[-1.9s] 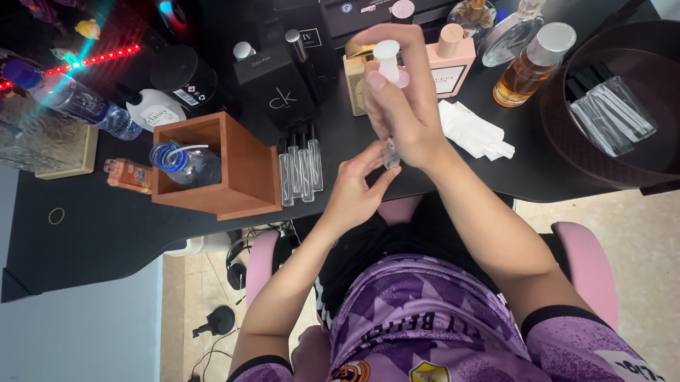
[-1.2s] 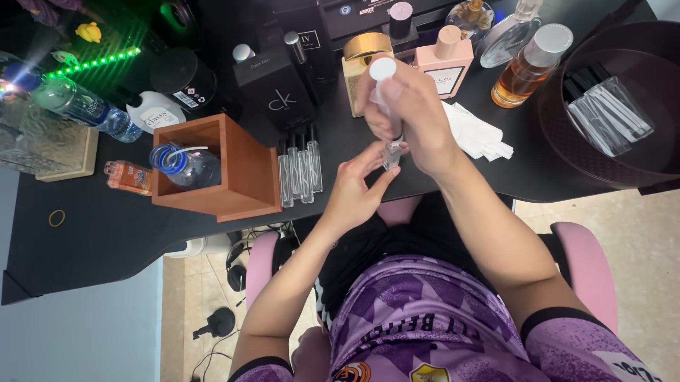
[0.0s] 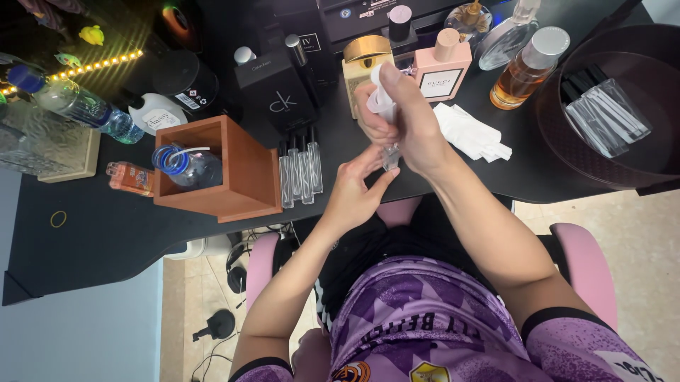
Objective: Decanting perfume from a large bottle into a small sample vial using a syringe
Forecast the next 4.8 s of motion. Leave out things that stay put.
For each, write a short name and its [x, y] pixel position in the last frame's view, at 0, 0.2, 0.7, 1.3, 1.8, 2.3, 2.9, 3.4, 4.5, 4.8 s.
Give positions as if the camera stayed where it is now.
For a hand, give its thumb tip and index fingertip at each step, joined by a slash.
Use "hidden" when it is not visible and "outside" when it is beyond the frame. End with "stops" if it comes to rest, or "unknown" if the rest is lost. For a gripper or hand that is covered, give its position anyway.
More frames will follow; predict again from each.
right hand: [381, 68]/[385, 131] [391, 63]/[384, 128] [384, 64]/[390, 127] [379, 80]/[394, 133] [384, 78]/[397, 132] [386, 74]/[396, 130] [392, 68]/[397, 124] [396, 69]/[401, 125] [394, 65]/[396, 125] [387, 67]/[393, 128]

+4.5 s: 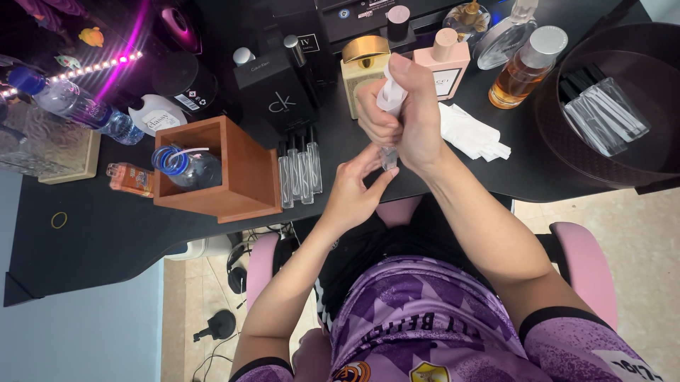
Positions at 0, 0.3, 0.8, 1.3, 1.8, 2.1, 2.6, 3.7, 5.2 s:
clear plastic syringe: [390, 101] [387, 103] [391, 104] [393, 103] [373, 105] [371, 98] [373, 97] [382, 89] [379, 93]
left hand: [396, 169]/[394, 135] [398, 170]/[397, 141] [398, 169]/[396, 140] [397, 170]/[395, 139] [397, 170]/[393, 137] [397, 168]/[398, 147] [398, 168]/[400, 151] [396, 171]/[398, 145] [396, 171]/[397, 144]
right hand: [392, 63]/[395, 123] [385, 66]/[391, 127] [387, 74]/[397, 126] [392, 73]/[398, 125] [368, 71]/[348, 87] [362, 65]/[349, 58] [342, 87]/[355, 48] [363, 76]/[365, 57] [355, 88]/[363, 59]

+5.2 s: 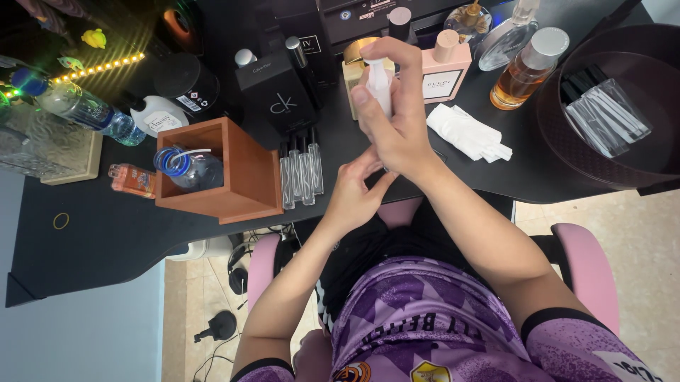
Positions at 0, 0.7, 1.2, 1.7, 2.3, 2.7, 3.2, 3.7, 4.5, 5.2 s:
clear plastic syringe: [381, 93] [375, 92] [374, 95] [384, 110] [396, 114] [392, 118] [391, 118] [387, 118] [384, 120] [389, 115]
left hand: [397, 171]/[399, 145] [394, 171]/[398, 158] [395, 170]/[399, 158] [394, 171]/[397, 149] [399, 170]/[399, 141] stops
right hand: [357, 89]/[366, 60] [368, 95]/[354, 60] [367, 94]/[354, 74] [395, 85]/[345, 95] [407, 78]/[387, 142] [389, 88]/[379, 147] [396, 82]/[390, 142] [386, 82]/[383, 142] [373, 89]/[384, 142] [387, 77]/[393, 135]

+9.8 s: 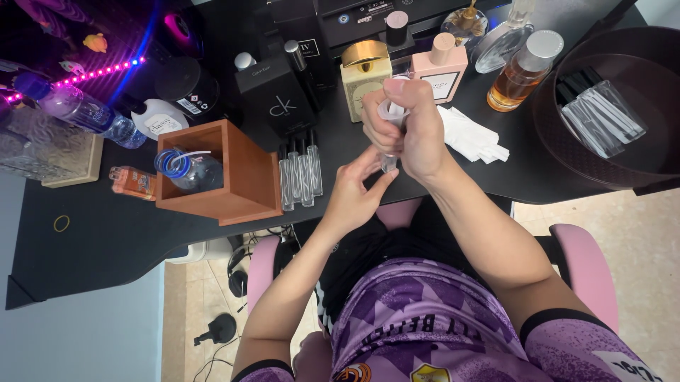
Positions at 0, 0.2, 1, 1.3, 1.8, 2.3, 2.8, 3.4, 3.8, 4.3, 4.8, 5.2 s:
clear plastic syringe: [393, 114] [393, 113] [378, 113] [379, 110] [377, 94] [378, 100] [377, 98] [377, 98] [382, 110] [375, 114] [377, 114] [381, 113]
left hand: [397, 171]/[393, 136] [397, 172]/[393, 136] [397, 171]/[397, 145] [397, 172]/[392, 141] [397, 172]/[395, 145] [396, 170]/[396, 145] [397, 171]/[398, 148] [397, 171]/[397, 147] [397, 171]/[394, 140] [397, 171]/[396, 152] stops
right hand: [390, 84]/[397, 130] [390, 86]/[397, 130] [372, 77]/[359, 104] [373, 76]/[357, 39] [366, 94]/[359, 69] [388, 84]/[369, 69] [385, 84]/[368, 72] [382, 85]/[368, 75] [394, 81]/[370, 74] [378, 89]/[357, 82] [378, 88]/[358, 83] [377, 80]/[365, 72]

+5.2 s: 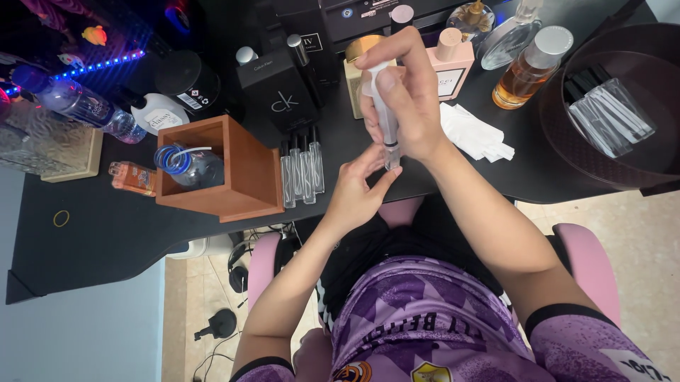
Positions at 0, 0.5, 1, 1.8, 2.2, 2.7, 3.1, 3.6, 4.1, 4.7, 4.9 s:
clear plastic syringe: [385, 108] [384, 104] [385, 100] [387, 99] [387, 100] [390, 101] [391, 100] [393, 99] [392, 99] [408, 93] [410, 94]
right hand: [381, 75]/[369, 67] [389, 70]/[370, 69] [399, 65]/[380, 64] [407, 62]/[384, 67] [407, 59]/[383, 68] [411, 56]/[387, 70] [410, 57]/[388, 70] [414, 55]/[392, 70] [414, 59]/[390, 73] [445, 49]/[398, 54] [450, 48]/[404, 53]

